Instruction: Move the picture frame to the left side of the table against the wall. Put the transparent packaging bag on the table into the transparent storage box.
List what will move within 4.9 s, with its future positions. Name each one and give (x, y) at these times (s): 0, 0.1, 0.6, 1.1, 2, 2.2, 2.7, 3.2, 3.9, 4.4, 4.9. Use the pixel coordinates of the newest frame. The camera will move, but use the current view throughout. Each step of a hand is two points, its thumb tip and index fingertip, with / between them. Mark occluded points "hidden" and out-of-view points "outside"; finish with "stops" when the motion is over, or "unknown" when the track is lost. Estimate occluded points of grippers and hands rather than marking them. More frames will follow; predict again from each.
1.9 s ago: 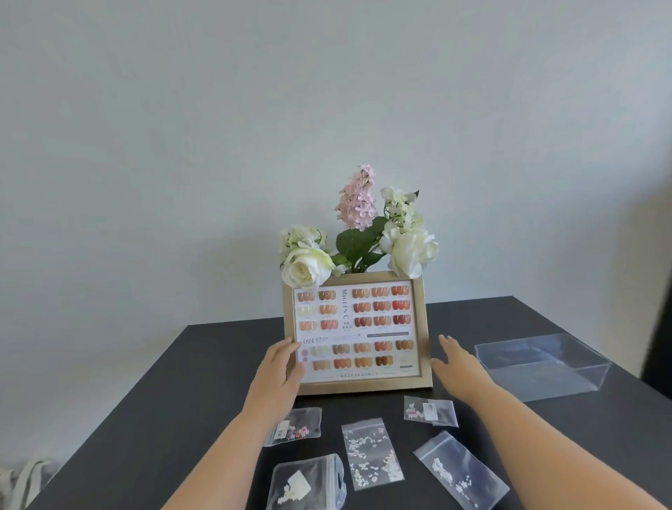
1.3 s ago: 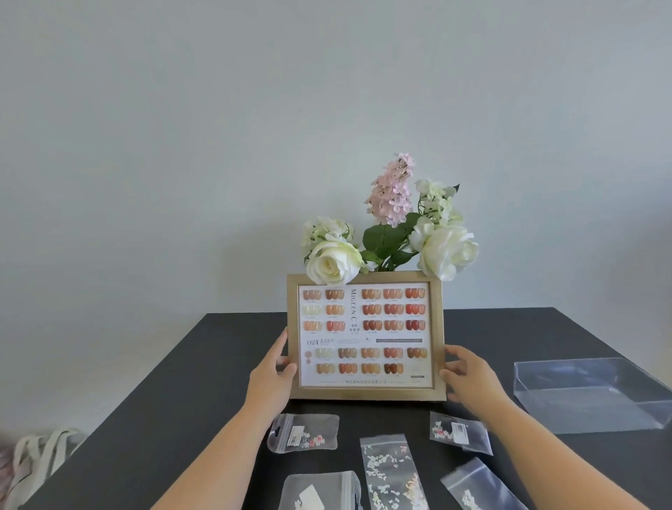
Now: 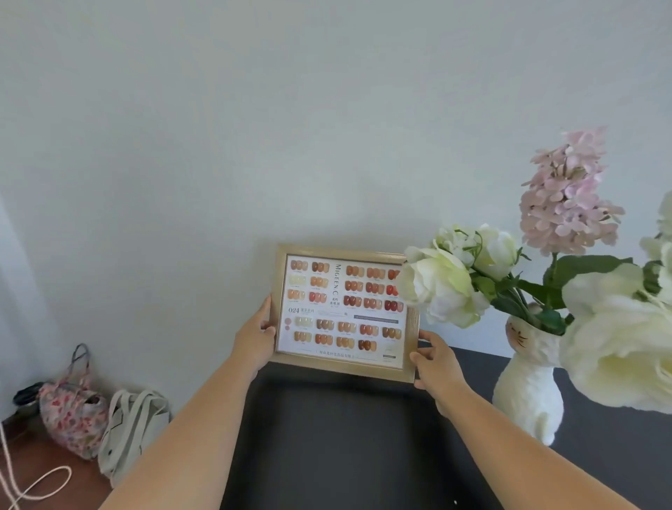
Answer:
wooden picture frame with nail color chart: (344, 312) (353, 301) (352, 310) stops
left hand: (282, 320)/(269, 290) (291, 307)/(278, 279) (284, 319)/(279, 294) (298, 320)/(285, 299) (447, 442)/(448, 421) (480, 486)/(474, 466) outside outside outside outside outside
right hand: (412, 354)/(415, 334) (418, 345)/(423, 328) (416, 349)/(417, 330) (415, 363)/(422, 343) (566, 477)/(548, 450) (587, 490)/(574, 465) outside outside outside outside outside

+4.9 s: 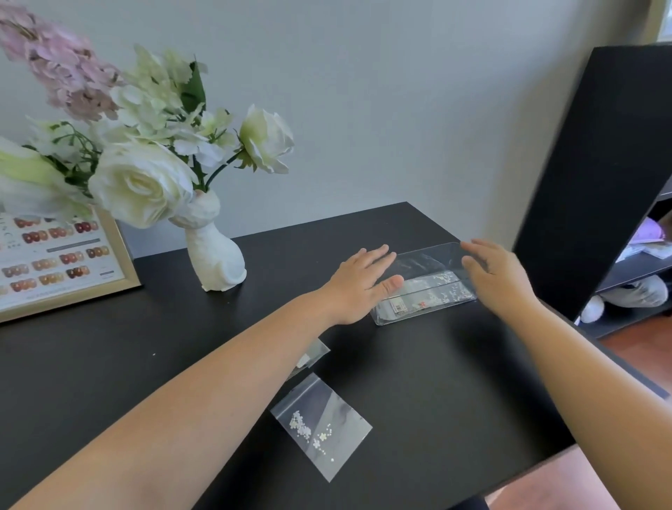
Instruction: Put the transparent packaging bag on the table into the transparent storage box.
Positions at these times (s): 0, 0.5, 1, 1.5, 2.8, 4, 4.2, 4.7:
tiny clear bag with colorful charms and white label: (311, 354) (299, 355) (296, 330) (354, 280) hidden hidden hidden hidden
clear zip bag with white charms: (321, 425) (321, 425) (311, 408) (427, 233) hidden hidden hidden hidden
larger clear rounded pouch with white charms and label: (130, 499) (130, 499) (130, 499) (130, 499) (130, 499) (290, 297) (340, 253) (402, 284)
left hand: (399, 276)/(392, 251) (298, 366)/(300, 326) (286, 345)/(289, 331) (328, 280)/(348, 276) (247, 401)/(251, 376) (314, 255)/(300, 246) (348, 217)/(342, 212) (434, 262)/(428, 250)
right hand: (468, 257)/(461, 243) (320, 394)/(331, 358) (309, 447)/(329, 404) (446, 229)/(429, 225) (374, 302)/(363, 296) (406, 293)/(395, 277) (438, 289)/(425, 276) (455, 292)/(438, 283)

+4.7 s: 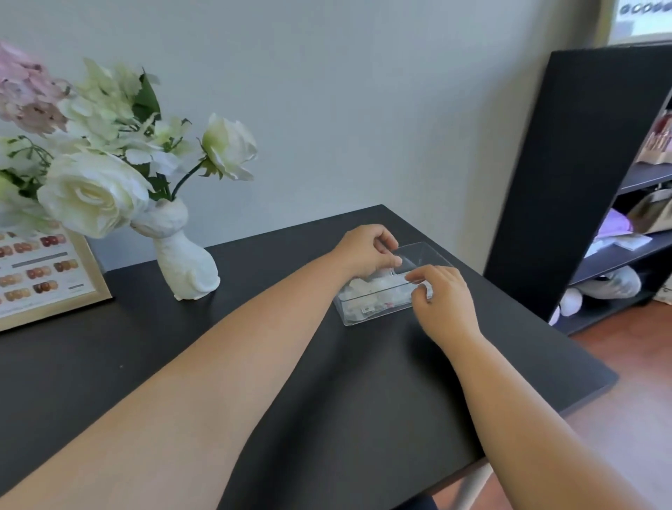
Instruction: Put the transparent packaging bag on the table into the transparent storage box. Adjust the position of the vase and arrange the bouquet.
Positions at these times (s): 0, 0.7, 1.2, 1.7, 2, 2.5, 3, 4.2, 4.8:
white cat-shaped vase: (184, 257) (184, 257) (184, 257) (172, 262) (176, 254) (187, 265) (166, 256) stops
bouquet of white and pink flowers: (110, 152) (110, 152) (110, 152) (110, 152) (121, 161) (153, 158) (82, 139) (111, 135) (131, 137)
left hand: (402, 261)/(396, 249) (267, 290)/(269, 280) (157, 309)/(162, 295) (156, 279)/(160, 266) (157, 277)/(165, 264) (169, 281)/(170, 268) (129, 210)/(26, 159) (121, 174)/(128, 157) (65, 156)/(56, 132)
right hand: (423, 289)/(406, 281) (368, 284)/(358, 290) (243, 300)/(232, 300) (180, 287)/(202, 261) (200, 270)/(205, 259) (226, 273)/(222, 265) (126, 205)/(118, 139) (175, 158)/(170, 141) (181, 104)/(190, 83)

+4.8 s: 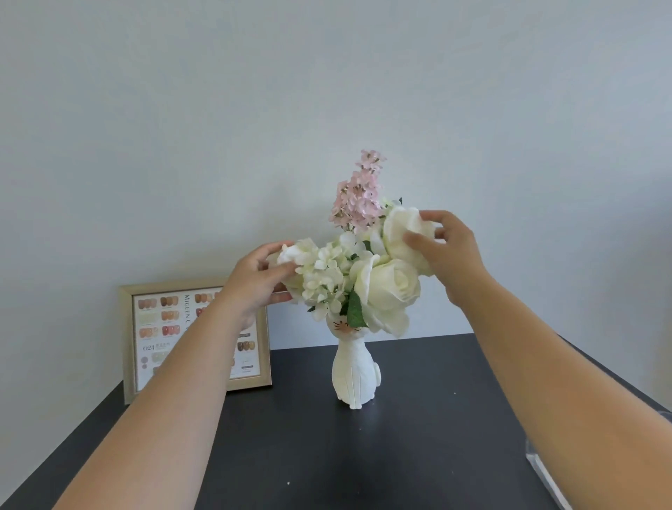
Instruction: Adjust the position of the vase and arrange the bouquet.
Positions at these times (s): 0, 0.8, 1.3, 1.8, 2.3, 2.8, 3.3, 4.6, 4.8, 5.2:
left hand: (298, 265)/(295, 244) (295, 238)/(306, 227) (312, 244)/(311, 228) (310, 244)/(310, 224) (308, 251)/(311, 231) (311, 253)/(316, 234) (312, 255)/(318, 235) (325, 255)/(320, 227) (322, 256)/(318, 231) (324, 256)/(324, 230)
right hand: (406, 231)/(417, 213) (435, 202)/(426, 219) (369, 225)/(378, 219) (378, 221)/(371, 228) (375, 237)/(379, 239) (372, 240)/(366, 237) (360, 220)/(353, 218) (348, 220)/(348, 227) (348, 228)/(350, 230) (339, 245)/(342, 235)

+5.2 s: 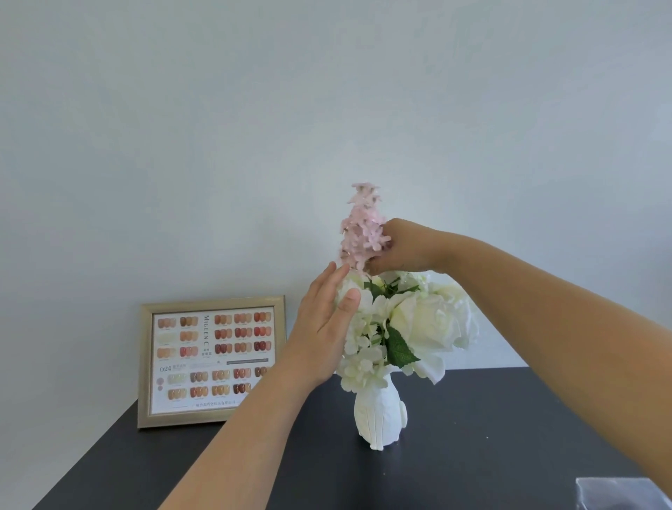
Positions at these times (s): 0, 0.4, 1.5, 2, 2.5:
white cat-shaped vase: (379, 408) (379, 408) (382, 403) (377, 385) (372, 381)
bouquet of white and pink flowers: (393, 298) (396, 299) (387, 294) (376, 284) (375, 282)
left hand: (355, 288)/(354, 259) (348, 290)/(342, 259) (400, 421)/(372, 381) (395, 398)/(363, 363) (382, 418)/(343, 374)
right hand: (367, 274)/(371, 263) (390, 269)/(394, 263) (472, 315)/(476, 289) (417, 381)/(411, 365) (406, 398)/(396, 385)

